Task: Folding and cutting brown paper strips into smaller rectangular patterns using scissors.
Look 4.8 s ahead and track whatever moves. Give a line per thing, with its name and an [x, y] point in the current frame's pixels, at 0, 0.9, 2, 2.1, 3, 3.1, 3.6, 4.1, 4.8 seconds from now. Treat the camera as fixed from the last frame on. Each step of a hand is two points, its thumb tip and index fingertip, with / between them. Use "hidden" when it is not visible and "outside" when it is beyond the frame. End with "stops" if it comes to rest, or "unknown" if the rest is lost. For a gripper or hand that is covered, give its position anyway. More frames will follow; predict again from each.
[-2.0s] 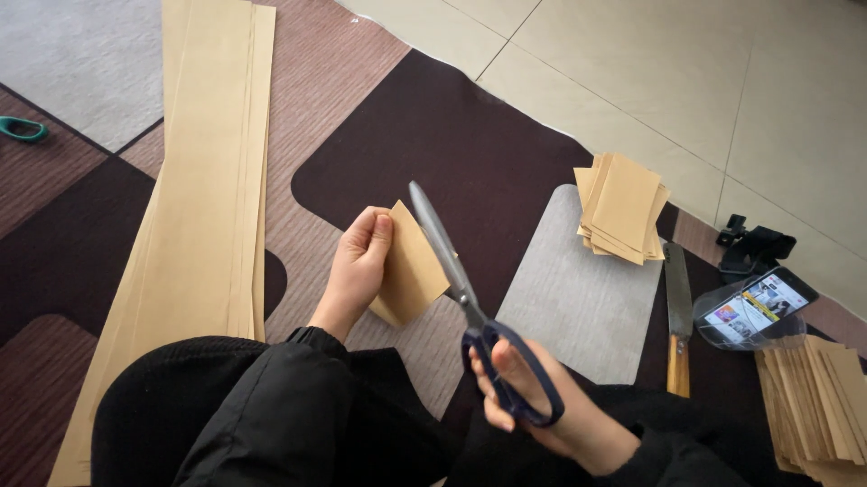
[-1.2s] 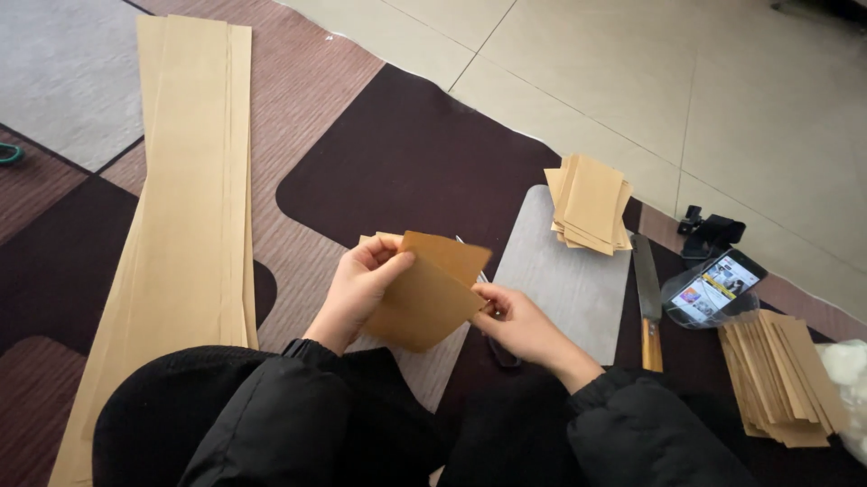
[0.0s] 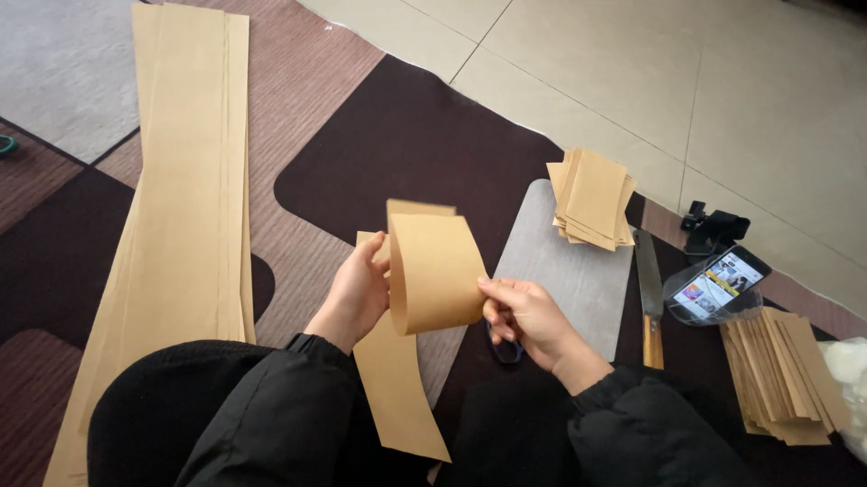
folded brown paper strip: [436, 269] [452, 296] [465, 300] [474, 282] [451, 288] [448, 298] [454, 325] [457, 316] [458, 303]
left hand: [375, 240]/[375, 235] [438, 282]/[444, 279] [445, 304]/[442, 301] [435, 300]/[429, 298] [414, 255]/[412, 252] [429, 266]/[425, 261] [456, 289]/[445, 282] [459, 273]/[435, 273] [442, 267]/[426, 267]
right hand: [483, 279]/[481, 298] [493, 265]/[495, 246] [506, 259]/[506, 256] [527, 249]/[526, 247] [493, 260]/[500, 250] [466, 274]/[468, 261] [453, 279]/[457, 280] [469, 267]/[477, 274] [481, 258]/[487, 264]

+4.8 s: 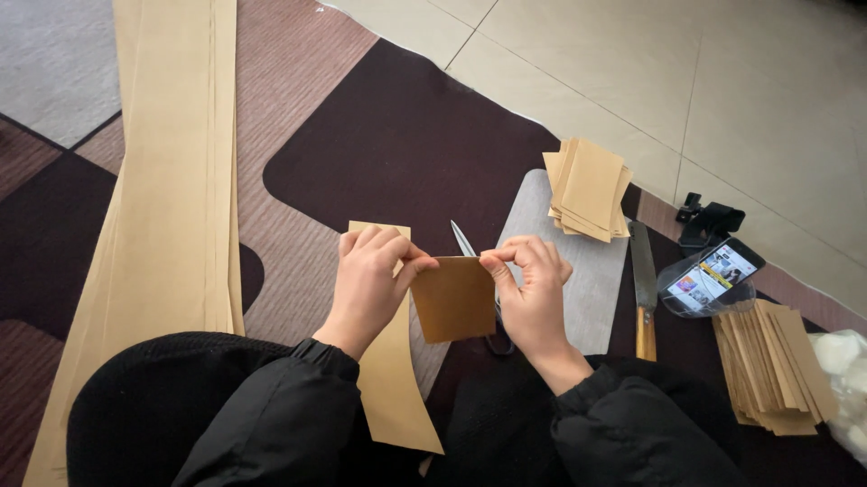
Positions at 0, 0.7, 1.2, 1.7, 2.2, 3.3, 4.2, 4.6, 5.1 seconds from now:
navy-handled scissors: [493, 298] [493, 298] [484, 289] [474, 288] [485, 313] [466, 322] [461, 319] stops
folded brown paper strip: [454, 298] [447, 298] [403, 246] [377, 259] [346, 244] [391, 264] [402, 269] stops
left hand: [438, 261]/[421, 261] [432, 257]/[420, 254] [357, 218]/[370, 210] [342, 207]/[357, 198] [305, 193]/[324, 191] [368, 214]/[383, 215] [381, 221]/[394, 223] stops
right hand: [478, 253]/[484, 259] [485, 251]/[485, 254] [488, 304]/[500, 305] [471, 305]/[482, 308] [541, 351]/[477, 345] [517, 359]/[456, 349] [510, 351]/[461, 353] [507, 347]/[461, 367] [498, 351]/[461, 364]

